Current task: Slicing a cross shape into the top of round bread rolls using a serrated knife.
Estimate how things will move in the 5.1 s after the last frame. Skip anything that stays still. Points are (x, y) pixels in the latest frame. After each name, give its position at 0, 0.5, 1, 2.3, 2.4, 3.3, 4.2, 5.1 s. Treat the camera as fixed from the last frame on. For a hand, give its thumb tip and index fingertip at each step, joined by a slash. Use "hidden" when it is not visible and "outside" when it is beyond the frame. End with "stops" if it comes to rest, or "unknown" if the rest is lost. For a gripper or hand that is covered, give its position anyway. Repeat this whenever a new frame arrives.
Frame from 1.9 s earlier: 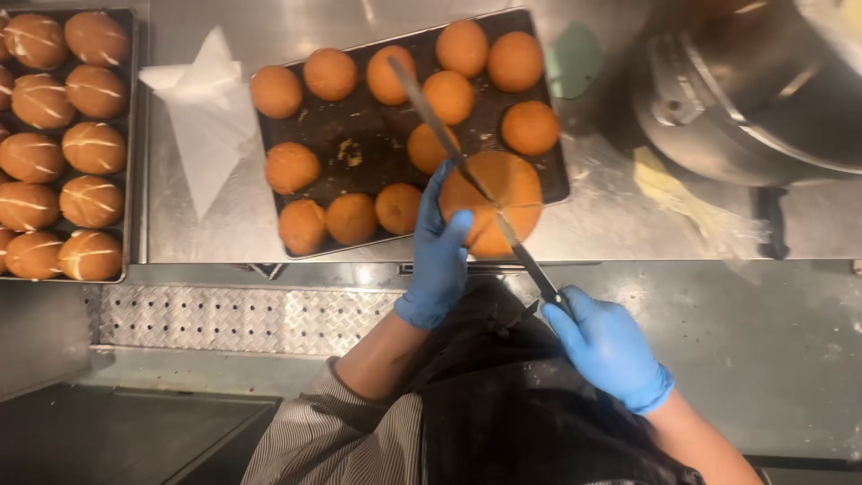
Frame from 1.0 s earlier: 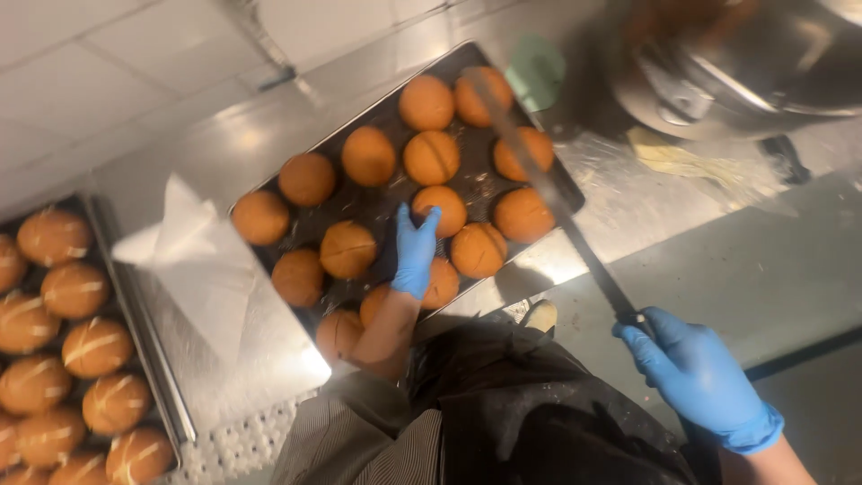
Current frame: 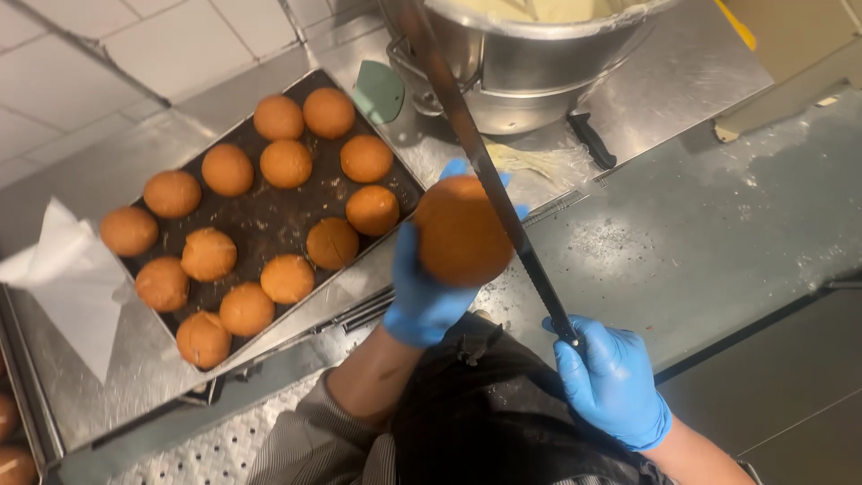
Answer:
long serrated knife with black handle: (498, 195) (522, 205) (518, 227) (512, 220) (510, 221) (507, 214) (505, 214) (472, 222)
round brown bread roll: (465, 230) (518, 236) (523, 254) (543, 268) (544, 271) (519, 263) (526, 251) (515, 270)
left hand: (399, 221)/(462, 174) (484, 258)/(513, 164) (503, 289)/(527, 198) (524, 310)/(512, 232) (524, 314)/(519, 236) (473, 254)/(515, 201) (472, 241)/(521, 201) (445, 245)/(521, 213)
right hand: (559, 343)/(552, 325) (583, 357)/(583, 340) (579, 362)/(583, 347) (577, 346)/(576, 338) (579, 348)/(580, 341) (575, 356)/(579, 346) (565, 334)/(576, 329) (568, 349)/(581, 340)

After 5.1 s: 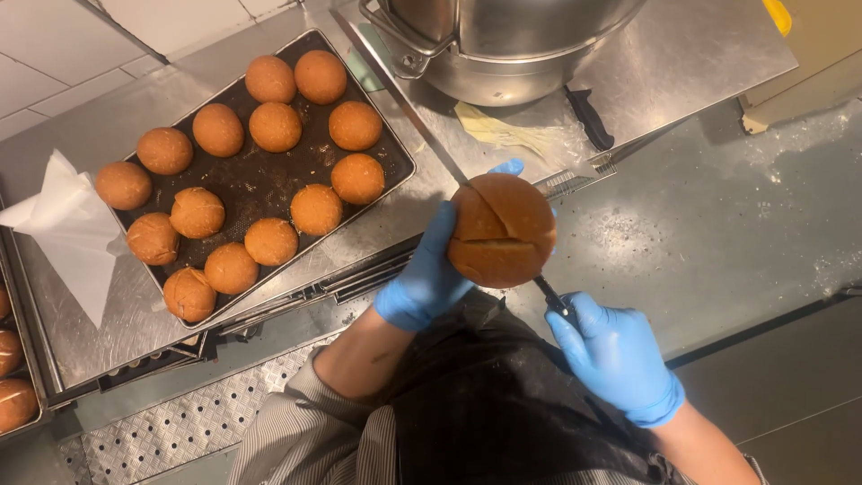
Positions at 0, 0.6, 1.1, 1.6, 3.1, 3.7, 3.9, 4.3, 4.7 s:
long serrated knife with black handle: (465, 185) (532, 178) (524, 172) (503, 178) (363, 163) (336, 106) (361, 101) (376, 99) (412, 112)
round brown bread roll: (501, 230) (487, 215) (498, 210) (497, 206) (336, 171) (228, 157) (245, 174) (238, 190) (238, 190)
round brown bread roll: (275, 127) (275, 127) (275, 127) (275, 127) (275, 127) (275, 127) (275, 127) (275, 127) (333, 128)
left hand: (428, 197)/(513, 174) (418, 179)/(498, 160) (436, 197)/(489, 133) (435, 197)/(486, 137) (348, 185)/(328, 151) (234, 157)/(229, 141) (245, 177)/(244, 167) (269, 133)/(266, 114) (336, 135)/(334, 134)
right hand: (551, 318)/(565, 310) (578, 327)/(587, 308) (557, 326)/(566, 311) (553, 337)/(557, 325) (452, 269)/(461, 258) (383, 208)/(394, 204) (398, 200)/(409, 199) (400, 196)/(412, 191) (425, 228)/(441, 226)

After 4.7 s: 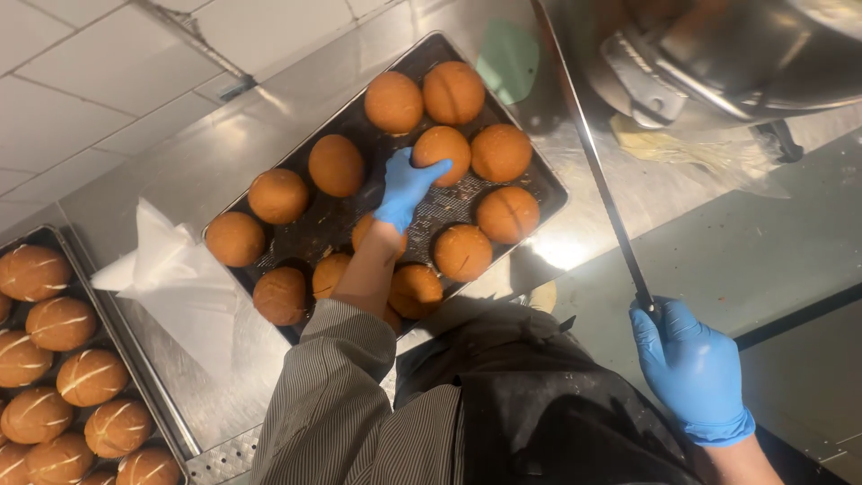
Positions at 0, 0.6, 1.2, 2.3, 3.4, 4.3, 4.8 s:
long serrated knife with black handle: (597, 168) (624, 228) (675, 260) (737, 233) (664, 250) (643, 271) (750, 345)
round brown bread roll: (442, 155) (478, 221) (740, 348) (845, 373) (813, 380) (792, 391) (690, 334)
left hand: (448, 165)/(435, 157) (389, 267)/(450, 188) (675, 398)/(676, 255) (841, 424)/(787, 264) (785, 427)/(741, 281) (764, 456)/(713, 333) (626, 324)/(682, 265)
right hand: (636, 313)/(651, 309) (706, 371)/(706, 353) (772, 407)/(777, 391) (792, 396)/(795, 380) (759, 393)/(770, 386) (796, 424)/(777, 413) (850, 453)/outside

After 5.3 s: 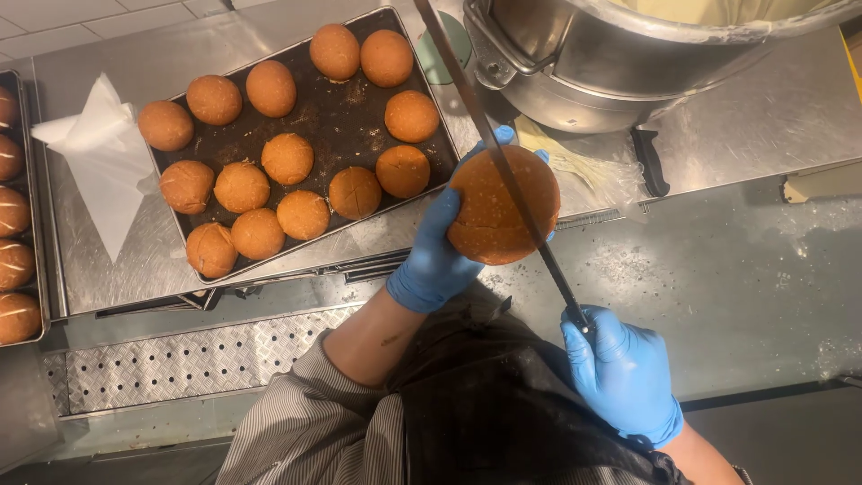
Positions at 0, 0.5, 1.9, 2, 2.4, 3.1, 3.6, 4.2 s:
long serrated knife with black handle: (505, 172) (500, 180) (479, 167) (470, 166) (457, 182) (501, 168) (497, 163) (464, 174)
round brown bread roll: (502, 205) (510, 212) (516, 216) (508, 218) (513, 229) (497, 197) (519, 220) (472, 189)
left hand: (451, 191)/(504, 142) (462, 210)/(521, 149) (459, 212)/(519, 157) (468, 220)/(514, 153) (438, 197)/(526, 187) (439, 187)/(502, 135) (459, 212)/(513, 155) (403, 174)/(463, 123)
right hand: (566, 326)/(575, 320) (564, 331)/(575, 327) (548, 309)/(559, 303) (550, 316)/(562, 314) (566, 308)/(582, 293) (550, 320)/(556, 311) (549, 314)/(558, 304) (543, 322)/(551, 313)

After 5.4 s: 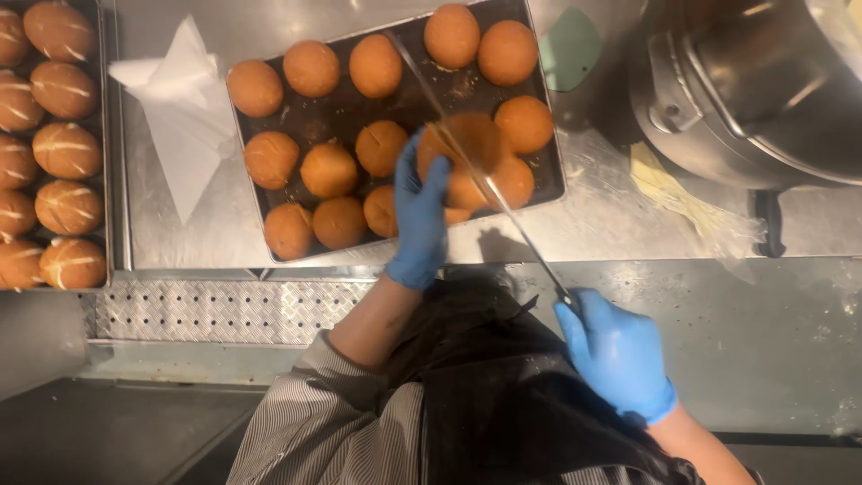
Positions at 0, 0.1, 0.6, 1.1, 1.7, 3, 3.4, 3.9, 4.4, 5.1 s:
long serrated knife with black handle: (488, 182) (526, 162) (587, 135) (584, 158) (584, 172) (595, 236) (573, 224) (540, 224) (554, 221) (584, 232)
round brown bread roll: (465, 160) (429, 121) (454, 131) (424, 143) stops
round brown bread roll: (523, 125) (523, 125) (523, 125) (536, 136) (465, 149) (625, 306) (620, 300) (615, 325) (631, 321) (599, 311)
left hand: (442, 162)/(427, 133) (415, 119)/(403, 100) (455, 124)/(453, 114) (545, 142)/(543, 129) (393, 132)/(474, 106) (570, 286)/(603, 215) (558, 274)/(599, 210) (545, 296)/(580, 209) (591, 349)/(567, 240) (516, 279)/(568, 204)
right hand: (559, 308)/(569, 298) (566, 296)/(573, 288) (578, 263)/(591, 263) (566, 288)/(578, 294) (588, 330)/(591, 316) (644, 384)/(652, 373) (631, 373)/(638, 364) (616, 374)/(622, 365) (638, 382)/(635, 373) (643, 389)/(649, 381)

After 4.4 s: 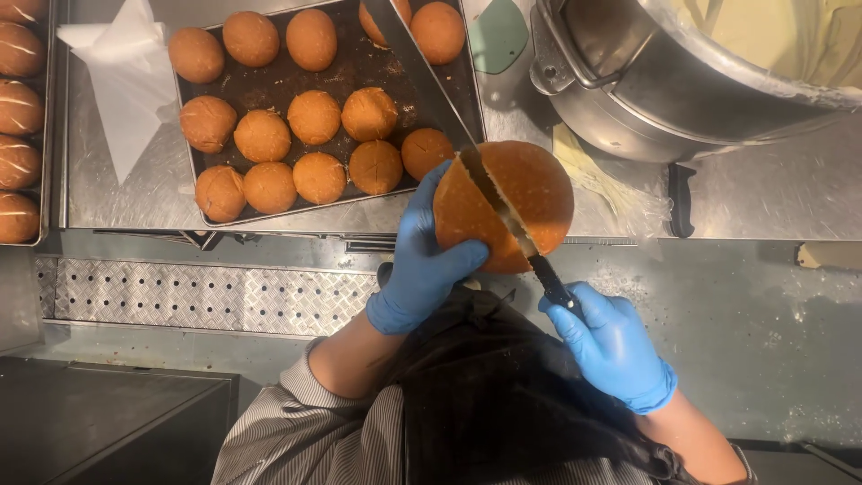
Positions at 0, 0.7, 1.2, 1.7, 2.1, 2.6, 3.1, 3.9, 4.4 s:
long serrated knife with black handle: (474, 164) (497, 169) (500, 164) (497, 165) (501, 163) (486, 164) (471, 165) (451, 189) (464, 165)
round brown bread roll: (504, 206) (481, 198) (491, 200) (500, 205) (510, 209) (497, 194) (488, 199) (472, 207) (480, 191)
left hand: (482, 251)/(471, 163) (413, 185)/(475, 133) (430, 201)/(482, 129) (447, 197)/(501, 144) (460, 197)/(508, 154) (430, 178)/(495, 130) (413, 172)/(488, 127) (368, 185)/(479, 154) (435, 195)/(480, 140)
right hand: (551, 314)/(550, 308) (552, 317)/(558, 309) (549, 320)/(556, 313) (553, 314)/(562, 305) (550, 300)/(558, 293) (546, 299)/(556, 293) (545, 312)/(553, 306) (560, 312)/(573, 305) (550, 297)/(568, 294)

